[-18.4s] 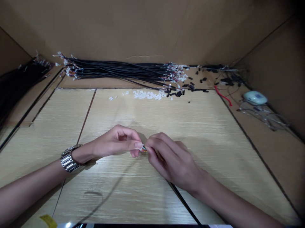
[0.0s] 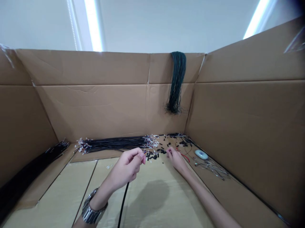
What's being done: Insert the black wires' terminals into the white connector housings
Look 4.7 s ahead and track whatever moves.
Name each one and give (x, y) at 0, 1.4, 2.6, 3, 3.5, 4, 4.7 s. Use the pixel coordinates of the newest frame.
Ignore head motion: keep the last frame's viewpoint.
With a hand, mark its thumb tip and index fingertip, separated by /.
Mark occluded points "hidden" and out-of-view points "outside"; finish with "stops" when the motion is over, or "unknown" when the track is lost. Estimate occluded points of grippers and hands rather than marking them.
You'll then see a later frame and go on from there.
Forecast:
black cable with colored wire ends: (124, 198) (121, 202) (116, 218) (116, 214) (109, 219) (144, 169) (106, 218)
short black sleeve: (168, 152) (148, 159) (147, 166) (146, 167) (144, 166) (146, 167) (142, 164)
left hand: (144, 151)/(143, 162) (142, 158)/(141, 173) (146, 168)/(139, 188) (143, 167)/(139, 186) (142, 166)/(140, 186) (142, 167)/(141, 188) (142, 164)/(140, 185)
right hand: (163, 150)/(164, 150) (151, 161)/(147, 160) (151, 166)/(145, 164) (146, 163)/(142, 166) (146, 162)/(142, 166) (147, 161)/(142, 166) (143, 159)/(141, 167)

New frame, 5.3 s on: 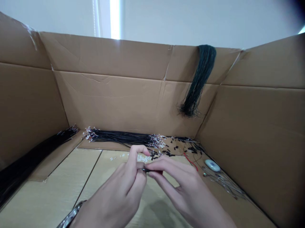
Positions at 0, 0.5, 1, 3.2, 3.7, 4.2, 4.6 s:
black cable with colored wire ends: (144, 170) (119, 206) (148, 161) hidden hidden (159, 179) (159, 178)
short black sleeve: (148, 170) (146, 165) (151, 160) hidden hidden (161, 177) (160, 176)
handful of short black sleeves: (183, 139) (183, 139) (183, 139) (183, 139) (181, 140) (170, 148) (168, 154)
left hand: (144, 176)/(151, 187) (142, 167)/(145, 162) (145, 166)/(148, 165) unknown
right hand: (152, 172)/(143, 171) (154, 165)/(148, 167) (156, 161)/(153, 165) (181, 136)/(184, 135) (177, 140)/(178, 137) (169, 147)/(170, 145) (178, 156)/(177, 153)

